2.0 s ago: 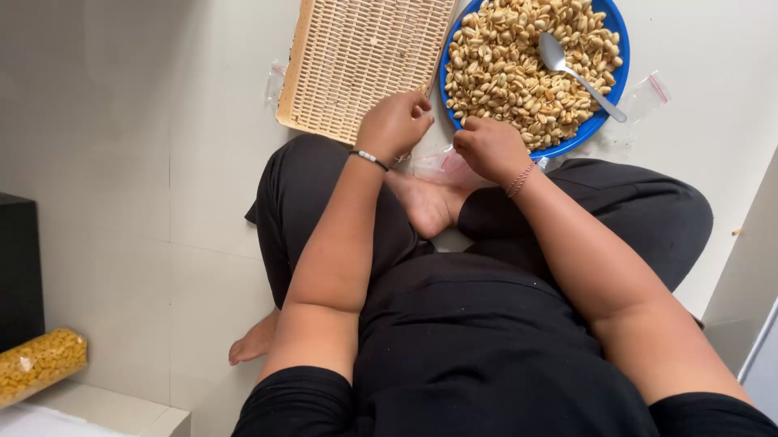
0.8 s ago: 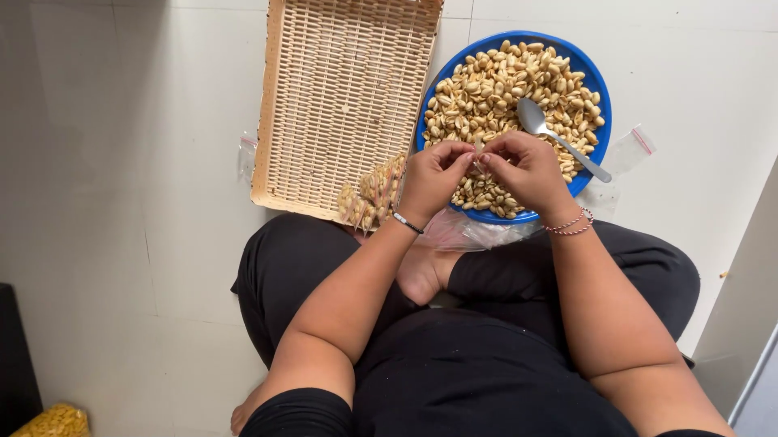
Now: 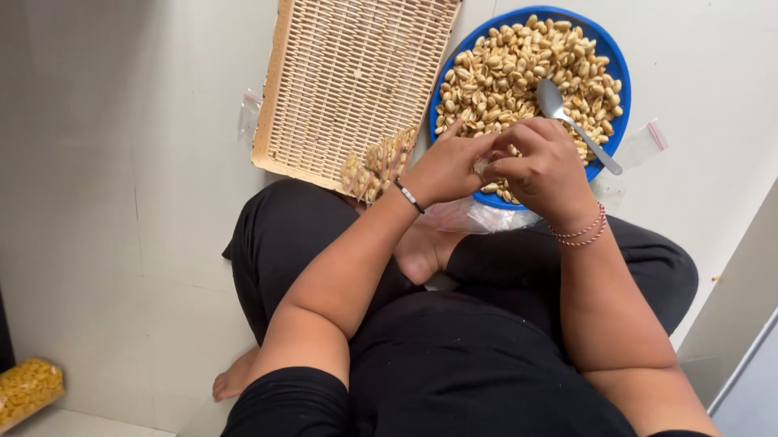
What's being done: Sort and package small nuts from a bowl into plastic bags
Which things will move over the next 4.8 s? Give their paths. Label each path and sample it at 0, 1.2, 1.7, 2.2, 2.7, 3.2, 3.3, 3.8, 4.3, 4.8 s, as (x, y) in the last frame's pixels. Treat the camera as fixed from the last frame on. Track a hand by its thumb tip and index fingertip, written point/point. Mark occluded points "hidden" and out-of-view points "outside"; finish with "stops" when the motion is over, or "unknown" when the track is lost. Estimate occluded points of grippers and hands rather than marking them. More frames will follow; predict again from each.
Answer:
metal spoon: (574, 125) (574, 125) (583, 129) (629, 84) (597, 88) (596, 104) (592, 104) (579, 108) (628, 110) (640, 126)
small clear zip bag: (484, 166) (474, 144) (465, 148) (475, 148) (471, 144) (473, 149) (473, 148) (473, 147) (508, 129) (534, 127)
left hand: (505, 172)/(502, 153) (500, 166)/(487, 125) (498, 165)/(475, 139) (503, 161)/(484, 135) (501, 159)/(479, 130) (505, 162)/(478, 140) (505, 162)/(480, 138) (502, 160)/(477, 143) (528, 132)/(506, 115) (542, 123)/(538, 112)
right hand: (490, 151)/(495, 175) (644, 135)/(643, 136) (606, 167)/(608, 170) (702, 73)/(664, 78) (637, 93)/(610, 92) (677, 72)/(643, 86) (664, 74)/(631, 88) (653, 77)/(620, 90) (744, 69)/(694, 80) (706, 97)/(658, 106)

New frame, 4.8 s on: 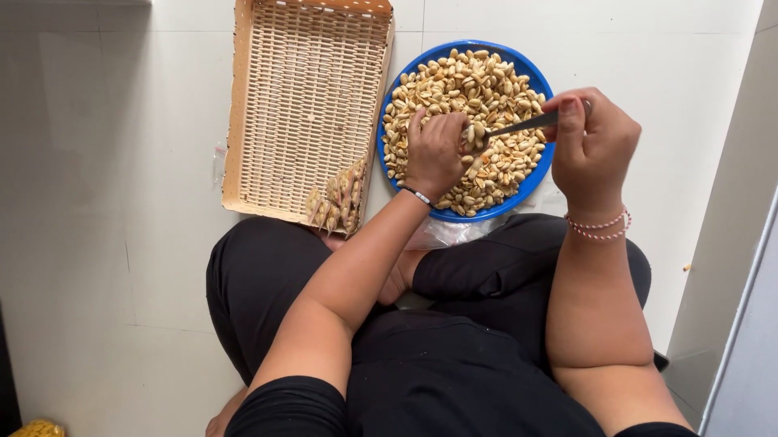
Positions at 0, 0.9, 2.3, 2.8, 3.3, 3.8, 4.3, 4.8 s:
metal spoon: (523, 125) (533, 129) (517, 121) (545, 113) (515, 120) (495, 138) (544, 82) (539, 112)
small clear zip bag: (468, 141) (457, 137) (431, 149) (462, 137) (485, 143) (461, 145) (437, 147) (445, 146)
left hand: (475, 137)/(468, 127) (440, 124)/(454, 117) (455, 149)/(434, 116) (479, 144)/(459, 103) (495, 141)/(489, 102) (492, 140)/(475, 99) (464, 146)/(435, 105) (467, 147)/(444, 107)
right hand: (576, 94)/(548, 107) (631, 106)/(596, 112) (579, 87)/(554, 100) (655, 65)/(622, 81) (573, 65)/(558, 85) (537, 121)/(529, 120) (613, 77)/(592, 78) (613, 81)/(587, 94)

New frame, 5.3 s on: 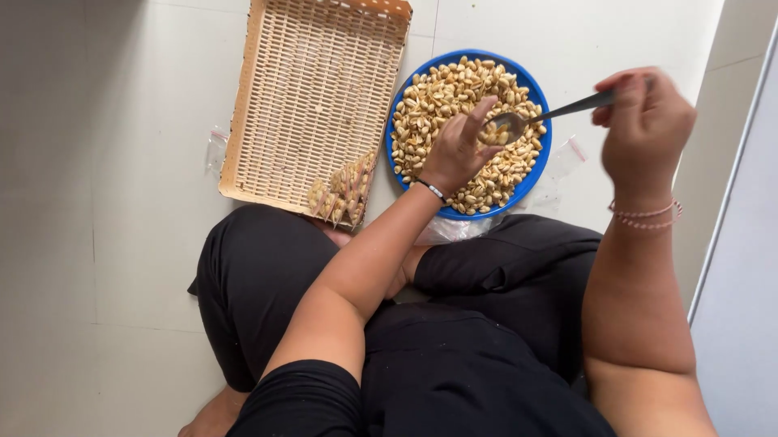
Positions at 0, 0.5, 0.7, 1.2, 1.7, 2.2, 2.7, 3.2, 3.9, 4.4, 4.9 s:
metal spoon: (554, 113) (537, 134) (548, 130) (568, 119) (516, 144) (525, 156) stops
small clear zip bag: (490, 134) (488, 143) (489, 138) (477, 133) (467, 176) (475, 175) (462, 148) (454, 157) stops
left hand: (504, 150)/(492, 100) (503, 146)/(499, 99) (506, 144)/(497, 100) (490, 141)/(489, 97) (479, 148)/(494, 83) (491, 153)/(490, 84) (467, 149)/(466, 129) (446, 149)/(451, 142) (447, 153)/(449, 147) (451, 142)/(453, 137) (451, 144)/(450, 140)
right hand: (634, 72)/(603, 86) (588, 117)/(569, 125) (607, 129)/(585, 128) (648, 120)/(619, 118) (549, 165)/(548, 159) (476, 163)/(475, 156) (469, 146)/(476, 136) (454, 159)/(460, 152) (461, 150)/(459, 158) (463, 154)/(464, 153) (466, 149)/(466, 146)

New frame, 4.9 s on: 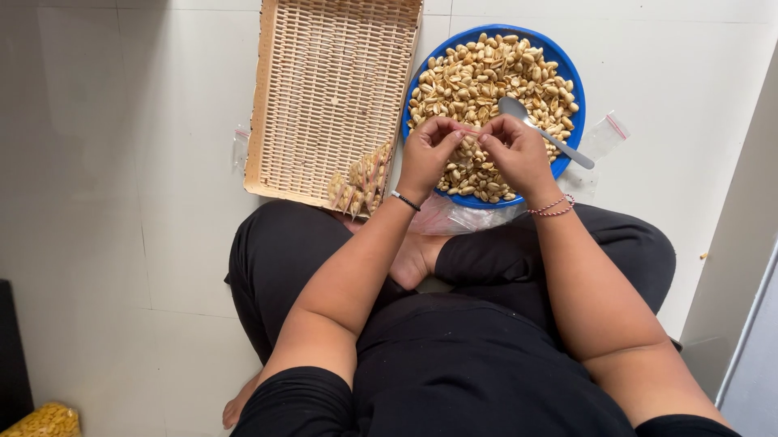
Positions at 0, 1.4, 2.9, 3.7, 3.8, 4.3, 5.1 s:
small clear zip bag: (470, 148) (469, 142) (468, 142) (477, 140) (472, 131) (466, 121) (468, 120)
left hand: (464, 132)/(463, 128) (470, 133)/(468, 128) (465, 128)/(468, 128) (496, 160)/(478, 117) (486, 147)/(478, 116) (466, 133)/(461, 109) (477, 138)/(461, 110)

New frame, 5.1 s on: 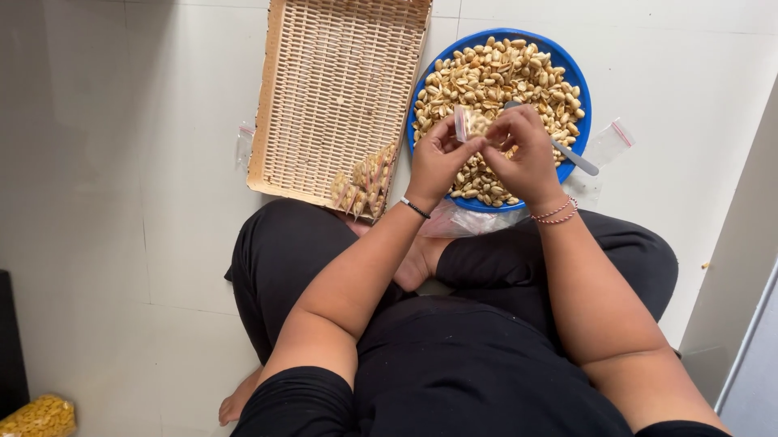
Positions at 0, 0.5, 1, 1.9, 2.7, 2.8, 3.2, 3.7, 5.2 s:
small clear zip bag: (475, 124) (484, 132) (481, 131) (357, 156) (347, 168) stops
small clear zip bag: hidden hidden hidden hidden (462, 129) (475, 110) (466, 126) (455, 141) (457, 153)
left hand: (484, 142)/(468, 113) (477, 135)/(473, 122) (472, 126)/(470, 117) (363, 147)/(363, 143) (446, 130)/(435, 116) (463, 138)/(453, 131) (458, 136)/(459, 142) (445, 149)/(440, 157) (481, 166)/(464, 129)
right hand: (480, 139)/(490, 135) (479, 147)/(488, 130) (481, 141)/(488, 113) (402, 205)/(411, 190) (481, 125)/(479, 124) (478, 124)/(482, 121) (466, 144)/(468, 138) (470, 140)/(469, 141) (468, 129)/(462, 143)

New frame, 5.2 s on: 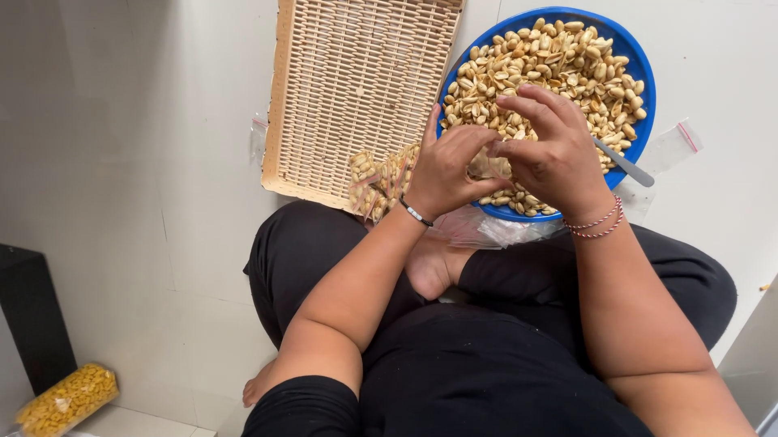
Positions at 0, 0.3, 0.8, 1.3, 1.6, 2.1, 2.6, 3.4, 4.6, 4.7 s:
metal spoon: (603, 147) (603, 147) (603, 147) (591, 139) (619, 121) (647, 94) (642, 81) (637, 99) (653, 104) (648, 106)
small clear zip bag: (487, 165) (483, 162) (478, 152) (472, 158) (471, 157) (480, 158) (482, 159) (482, 163) (512, 134) (522, 137)
left hand: (515, 180)/(498, 138) (502, 158)/(491, 126) (505, 168)/(489, 130) (501, 177)/(483, 139) (499, 177)/(480, 139) (506, 180)/(493, 141) (507, 182)/(493, 141) (506, 183)/(495, 142) (537, 140)/(510, 127) (554, 142)/(522, 122)
right hand: (503, 140)/(495, 155) (486, 162)/(481, 149) (554, 130)/(554, 115) (619, 180)/(635, 176) (655, 152)/(658, 142) (733, 81)/(703, 83) (696, 70)/(670, 77) (719, 63)/(687, 79) outside/(742, 75) (774, 63)/(726, 78)

